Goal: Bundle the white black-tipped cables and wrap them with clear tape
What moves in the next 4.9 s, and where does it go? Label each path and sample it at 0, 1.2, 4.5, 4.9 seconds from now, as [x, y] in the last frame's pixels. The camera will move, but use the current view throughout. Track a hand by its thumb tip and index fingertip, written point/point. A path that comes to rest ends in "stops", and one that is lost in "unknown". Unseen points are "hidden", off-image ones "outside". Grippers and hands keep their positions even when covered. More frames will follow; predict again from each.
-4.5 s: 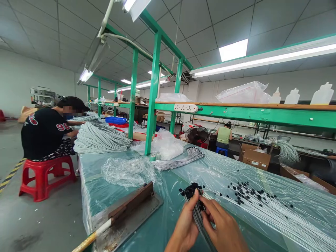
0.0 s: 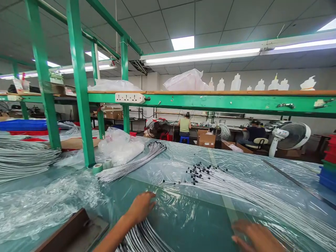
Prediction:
bundle of white black-tipped cables: hidden hidden [228, 175] [239, 173]
left hand: [156, 202]/[157, 197] [205, 196]/[206, 197] [210, 161]/[214, 165] [211, 145]/[216, 148]
right hand: [235, 227]/[230, 222] [212, 185]/[212, 181] [210, 174]/[210, 173] [248, 178]/[248, 183]

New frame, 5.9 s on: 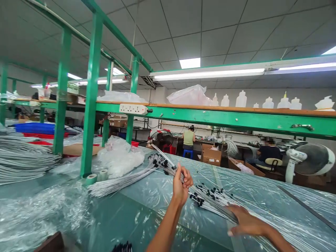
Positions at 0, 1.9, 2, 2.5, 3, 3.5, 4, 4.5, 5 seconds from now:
bundle of white black-tipped cables: [210, 201] hidden hidden [183, 222] [195, 229] [186, 221] [190, 217] [193, 220] [194, 222]
right hand: [229, 229]/[223, 208] [116, 165]/[113, 176] [111, 165]/[107, 178] unknown

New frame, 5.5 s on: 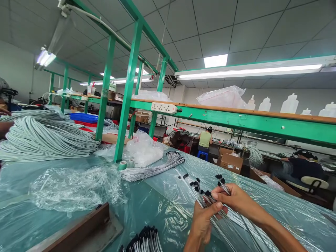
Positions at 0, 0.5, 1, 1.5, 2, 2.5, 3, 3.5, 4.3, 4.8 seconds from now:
bundle of white black-tipped cables: [226, 224] [225, 224] [226, 224] [227, 223] [224, 223] [229, 222] [227, 225] [220, 226] [217, 225] [229, 217]
left hand: [221, 201]/[217, 197] [217, 197]/[215, 198] [219, 199]/[214, 201] [219, 199]/[216, 202] [222, 200]/[217, 200] [222, 203]/[214, 207] [206, 191]/[212, 194] [202, 189]/[212, 188] [203, 192]/[208, 187] [211, 194]/[224, 201]
right hand: [213, 194]/[212, 201] [214, 189]/[216, 200] [215, 183]/[218, 192] [218, 181]/[216, 183] [208, 191]/[209, 191] [210, 185]/[213, 192] [213, 189]/[217, 198] [206, 204]/[205, 206] [208, 200]/[207, 200] [215, 173]/[222, 185]

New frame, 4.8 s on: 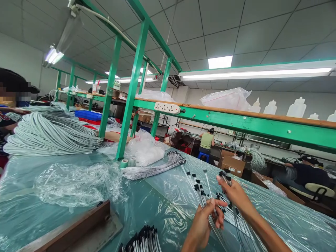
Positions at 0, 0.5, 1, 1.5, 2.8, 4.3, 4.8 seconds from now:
bundle of white black-tipped cables: [231, 220] [237, 220] [233, 223] [231, 226] [232, 227] [237, 221] [236, 220]
left hand: [212, 196]/[226, 204] [218, 203]/[228, 206] [217, 200]/[223, 200] [222, 215]/[228, 216] [222, 225]/[227, 217] [214, 194]/[218, 199] [215, 195]/[221, 196]
right hand: [217, 176]/[224, 188] [219, 177]/[228, 190] [213, 183]/[215, 191] [209, 198]/[209, 196] [206, 201]/[205, 199] [215, 184]/[216, 186] [218, 181]/[225, 193]

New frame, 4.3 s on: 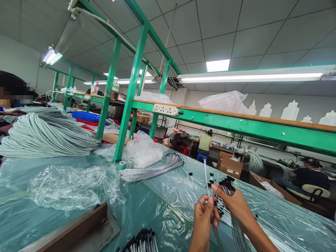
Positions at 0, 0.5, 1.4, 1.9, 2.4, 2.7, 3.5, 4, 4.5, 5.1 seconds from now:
bundle of white black-tipped cables: [234, 223] [233, 222] [233, 221] [232, 220] [232, 223] [232, 222] [238, 218] [238, 224] [244, 235] [260, 251]
left hand: [212, 196]/[216, 201] [212, 196]/[218, 198] [210, 195]/[214, 198] [210, 194]/[215, 198] [212, 195]/[216, 205] [210, 195]/[215, 203] [222, 208]/[228, 221] [220, 209]/[224, 204] [259, 228]/[246, 188] [263, 219]/[261, 229]
right hand: [212, 185]/[213, 187] [215, 182]/[222, 194] [215, 180]/[221, 194] [215, 181]/[215, 190] [208, 189]/[212, 197] [215, 184]/[216, 193] [221, 174]/[229, 186] [216, 184]/[221, 189] [222, 190]/[220, 183] [235, 206]/[220, 175]

